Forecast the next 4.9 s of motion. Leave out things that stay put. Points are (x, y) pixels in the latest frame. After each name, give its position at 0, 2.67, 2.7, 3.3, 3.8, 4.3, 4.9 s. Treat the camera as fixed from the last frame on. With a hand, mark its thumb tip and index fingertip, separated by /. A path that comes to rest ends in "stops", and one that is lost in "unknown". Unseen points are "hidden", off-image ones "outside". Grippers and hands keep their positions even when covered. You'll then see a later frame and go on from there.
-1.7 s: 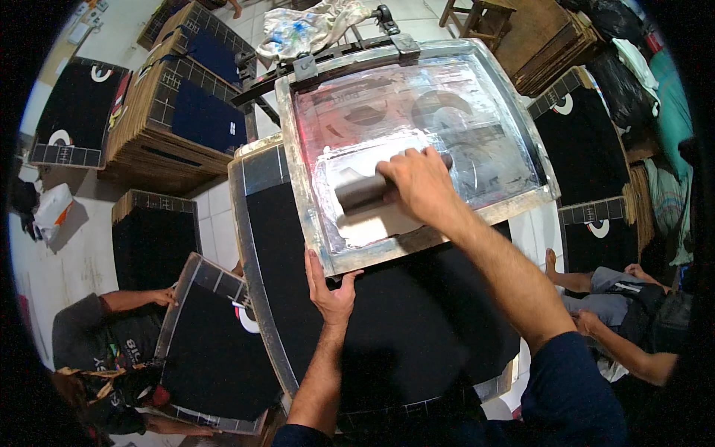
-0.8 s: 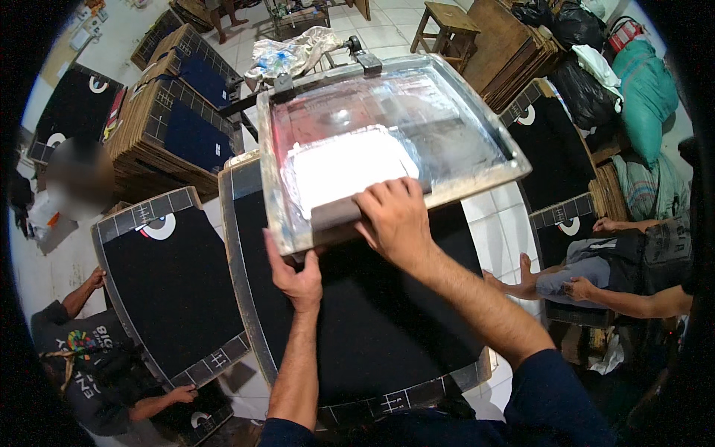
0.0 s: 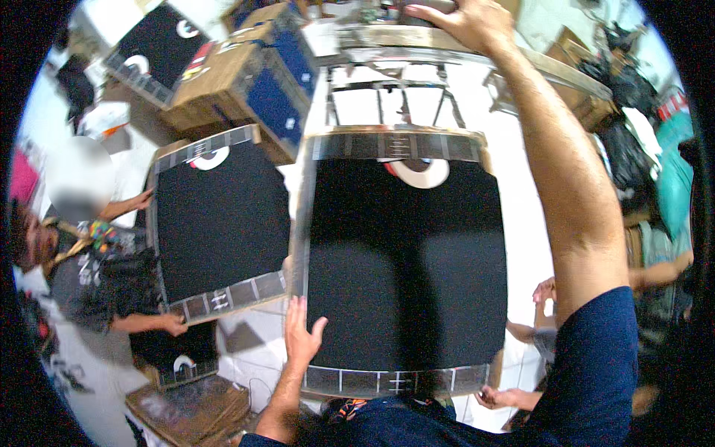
squeegee: (430, 13) hidden hidden (428, 5) hidden hidden outside
screen printing frame: (458, 56) (440, 50) (442, 41) (451, 43) (455, 37) stops
board with black printed fabric: (221, 223) (376, 270) (375, 270) (420, 266) (392, 280) (398, 271) (394, 266)
left hand: (325, 320)/(302, 298) (263, 336)/(263, 343) (258, 334)/(264, 348) (320, 339)/(308, 341) (294, 364)/(273, 358) (303, 352)/(273, 339) (284, 292)/(225, 273)
right hand: (415, 13)/(449, 12) outside outside (400, 6)/outside outside outside outside

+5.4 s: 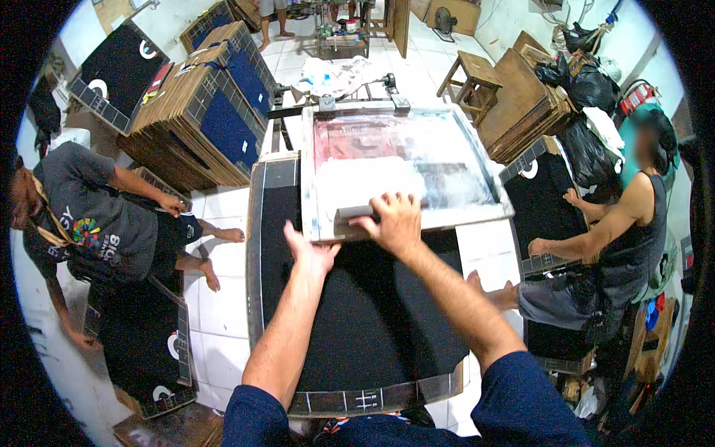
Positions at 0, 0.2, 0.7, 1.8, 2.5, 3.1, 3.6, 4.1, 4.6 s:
squeegee: (378, 213) (374, 218) (369, 175) (373, 197) (375, 224) (376, 211) (371, 193) (370, 216) (391, 145)
screen printing frame: (397, 168) (391, 172) (386, 175) (386, 175) (386, 175) (385, 178) (385, 179) (386, 176) (408, 139)
left hand: (284, 218)/(318, 214) (317, 242)/(300, 246) (337, 261)/(305, 232) (339, 259)/(304, 229) (342, 257)/(300, 223) (338, 255)/(310, 226) (339, 256)/(312, 227) (335, 254)/(311, 228) (337, 184)/(273, 154)
right hand: (355, 222)/(376, 206) (368, 221)/(371, 212) (369, 174)/(363, 169) (377, 203)/(369, 193) (380, 224)/(372, 216) (383, 209)/(374, 200) (372, 199)/(370, 184) (378, 216)/(371, 205) (364, 155)/(395, 131)

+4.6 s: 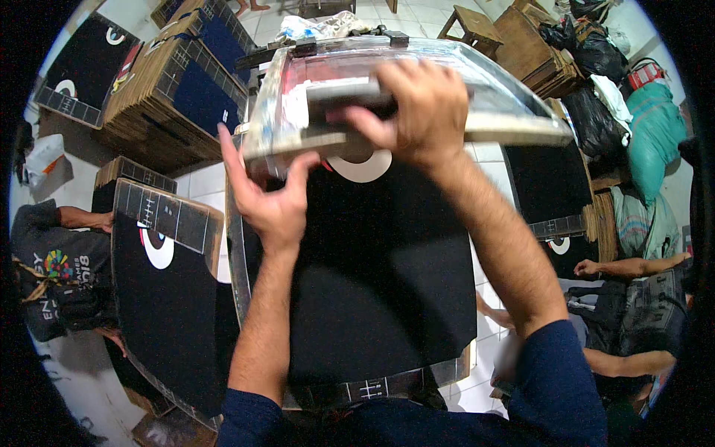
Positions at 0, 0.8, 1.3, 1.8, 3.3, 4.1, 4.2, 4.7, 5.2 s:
squeegee: (380, 103) outside outside outside hidden (372, 165) (371, 190) (358, 159) (335, 146)
screen printing frame: (402, 95) (417, 23) (416, 23) (401, 3) (376, 3) (401, 115) (390, 128) (383, 145) (383, 145)
board with black printed fabric: (173, 302) (173, 302) (201, 280) (291, 295) (349, 275) (341, 271) stops
left hand: (309, 159)/(222, 129) (152, 308)/(138, 307) (150, 336)/(145, 352) (200, 370)/(205, 383) (273, 381)/(253, 378) (247, 188)/(287, 177) (261, 212)/(298, 200) (326, 245)/(282, 215) (324, 245)/(281, 216)
right hand: (343, 117)/(385, 84) outside outside outside outside (350, 171)/(367, 140) (354, 201)/(366, 182) (359, 161)/(352, 152) (334, 154)/(324, 144)

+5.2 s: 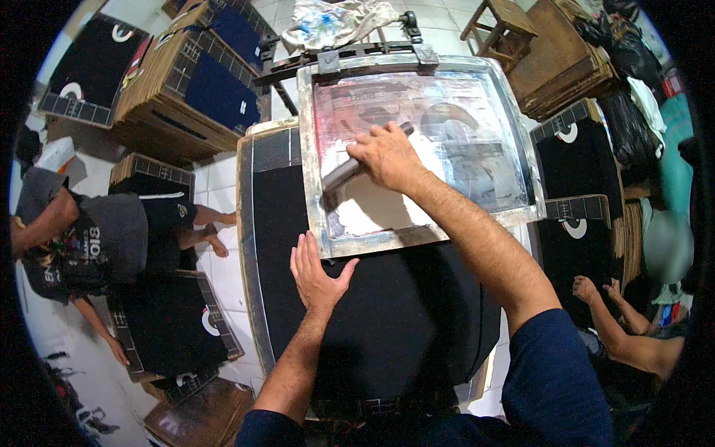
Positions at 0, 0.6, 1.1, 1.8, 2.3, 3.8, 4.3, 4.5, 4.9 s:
squeegee: (368, 158) (387, 194) (405, 160) (403, 175) (394, 140) (395, 220) (395, 218) (398, 211) (398, 212)
right hand: (366, 165)/(355, 155) (377, 194)/(376, 192) (400, 151)/(399, 148) (396, 182)/(397, 167) (387, 146)/(389, 133) (403, 222)/(395, 210) (404, 220)/(397, 211) (404, 205)/(396, 197) (406, 220)/(395, 203)

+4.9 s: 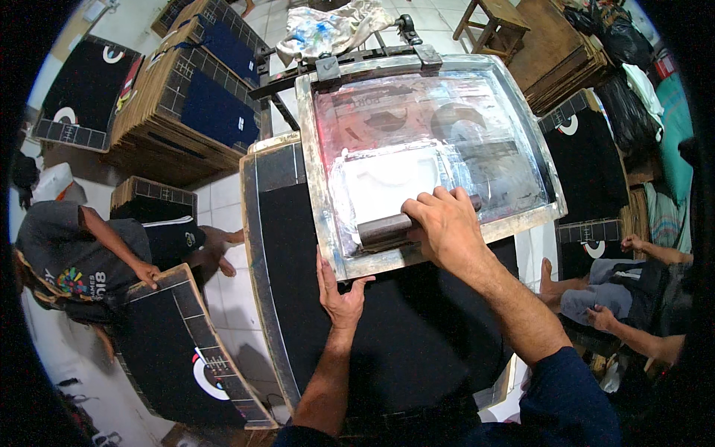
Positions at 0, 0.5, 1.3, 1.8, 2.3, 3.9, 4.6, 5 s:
squeegee: (417, 223) (395, 142) (443, 61) outside outside hidden hidden outside
screen printing frame: (427, 156) (426, 158) (453, 71) (433, 18) (444, 16) (456, 19) outside (473, 36)
board with black printed fabric: (179, 358) (179, 358) (179, 358) (179, 358) (179, 358) (397, 317) (397, 290) (389, 294)
left hand: (369, 276)/(323, 256) (369, 273)/(325, 254) (300, 167)/(188, 129) (197, 352)/(176, 338) (174, 357)/(165, 352) (314, 415)/(296, 416) (317, 403)/(291, 402) (322, 349)/(283, 322)
right hand: (426, 232)/(412, 215) (392, 151)/(388, 132) (382, 87)/(455, 40) outside outside outside unknown

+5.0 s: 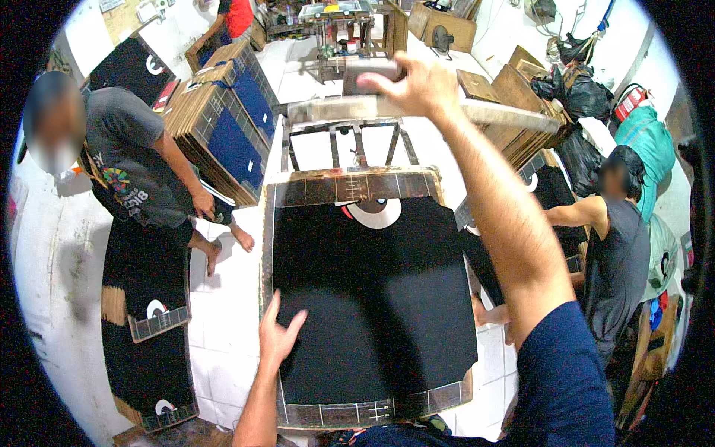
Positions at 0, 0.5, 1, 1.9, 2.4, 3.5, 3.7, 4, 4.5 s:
squeegee: (382, 78) (382, 234) (369, 177) (379, 233) (375, 193) (382, 221) (382, 217) (385, 227) (375, 205)
screen printing frame: (408, 112) (397, 192) stops
left hand: (303, 316)/(276, 294) (322, 250)/(332, 253) (388, 293)/(399, 271) (345, 276)/(307, 239) (344, 273)/(310, 241) (344, 271)/(320, 245) stops
right hand: (361, 85)/(395, 69) (373, 239)/(380, 229) (372, 179)/(365, 171) (385, 232)/(381, 219) (376, 203)/(371, 187) (383, 223)/(380, 211) (384, 218)/(380, 207) (383, 232)/(383, 219) (381, 207)/(375, 196)

